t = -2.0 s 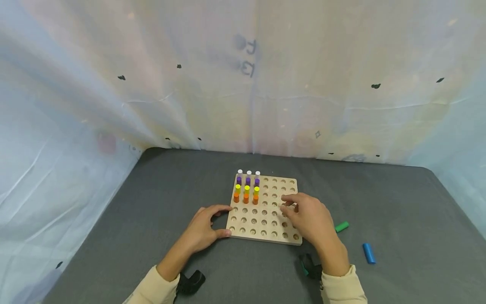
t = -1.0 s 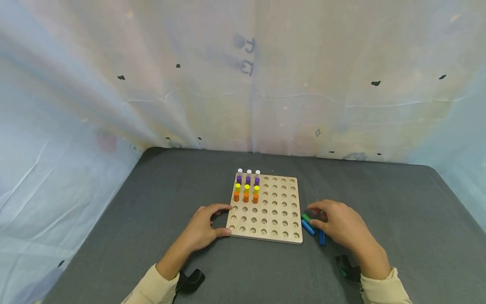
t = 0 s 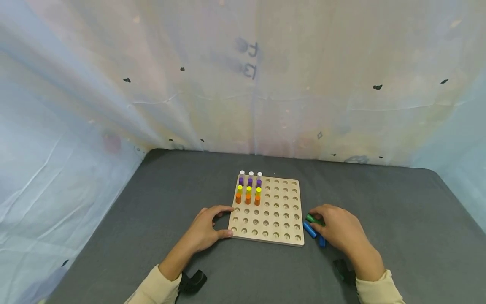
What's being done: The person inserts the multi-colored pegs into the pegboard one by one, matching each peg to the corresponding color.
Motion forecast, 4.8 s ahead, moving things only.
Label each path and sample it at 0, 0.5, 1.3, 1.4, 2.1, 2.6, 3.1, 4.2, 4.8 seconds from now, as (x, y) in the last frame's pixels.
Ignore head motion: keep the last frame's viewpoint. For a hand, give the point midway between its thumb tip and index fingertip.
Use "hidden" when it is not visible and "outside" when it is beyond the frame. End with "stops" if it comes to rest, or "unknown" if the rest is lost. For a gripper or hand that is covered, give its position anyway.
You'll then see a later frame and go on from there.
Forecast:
green cylindrical peg: (311, 219) (311, 218) (312, 215) (313, 214) (315, 207) (306, 204) (267, 202) (239, 204) (235, 206)
right hand: (308, 223) (307, 223) (309, 220) (310, 219) (312, 212) (300, 209) (262, 207) (234, 208) (231, 209)

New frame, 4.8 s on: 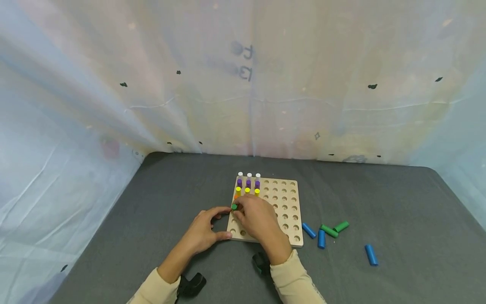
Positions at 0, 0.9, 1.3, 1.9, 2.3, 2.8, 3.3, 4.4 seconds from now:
green cylindrical peg: (330, 231) (330, 231) (330, 231) (330, 231) (330, 231) (327, 229) (327, 224) (331, 213)
right hand: (230, 211) (245, 212) (286, 215) (327, 220) (327, 230) (323, 235) (323, 231) (325, 220)

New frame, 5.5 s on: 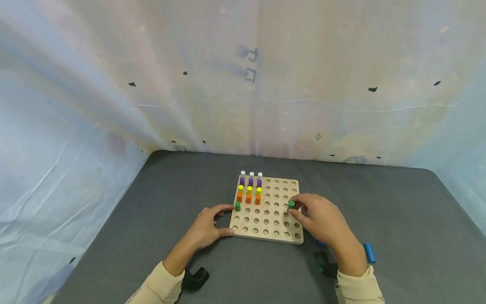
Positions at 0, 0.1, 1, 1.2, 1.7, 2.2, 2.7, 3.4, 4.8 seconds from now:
green cylindrical peg: (292, 204) (285, 203) (255, 202) (255, 203) (247, 205) stops
right hand: (286, 210) (279, 210) (251, 210) (250, 210) (243, 210) (244, 210) (258, 207) (319, 215) (332, 228)

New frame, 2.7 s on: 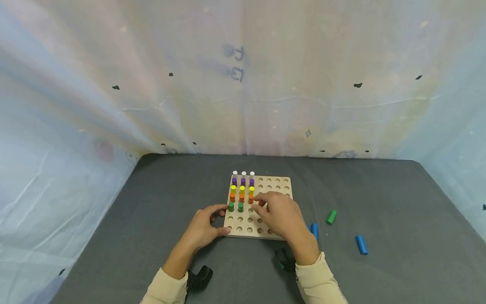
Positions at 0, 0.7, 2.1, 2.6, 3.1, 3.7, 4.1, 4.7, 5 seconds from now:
green cylindrical peg: (332, 217) hidden (328, 218) (327, 218) (326, 217) (326, 212) (324, 207) (323, 201) (312, 199)
right hand: (251, 206) (311, 211) (325, 223) (323, 223) (323, 223) (321, 218) (320, 212) (319, 205) (308, 204)

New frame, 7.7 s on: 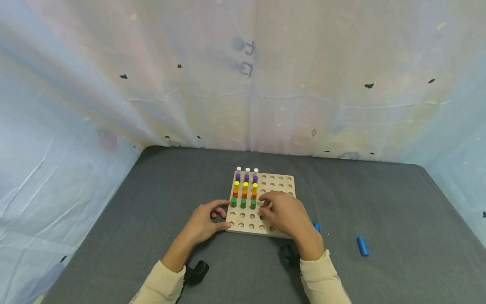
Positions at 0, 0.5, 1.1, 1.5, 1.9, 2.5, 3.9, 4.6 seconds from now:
blue cylindrical peg: (363, 246) (363, 246) (363, 246) (363, 246) (364, 248) (357, 239) (345, 219) (345, 217)
right hand: (256, 207) (290, 215) (329, 222) (346, 234) (351, 239) (353, 242) (342, 224) (340, 221)

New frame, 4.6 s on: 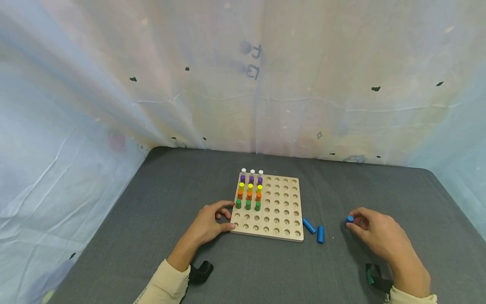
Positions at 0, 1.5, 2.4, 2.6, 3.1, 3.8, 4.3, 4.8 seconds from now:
blue cylindrical peg: (350, 220) (255, 209) (237, 211) stops
right hand: (345, 224) (250, 215) (232, 214) (233, 215) (248, 213) (293, 219) (304, 222) (303, 224)

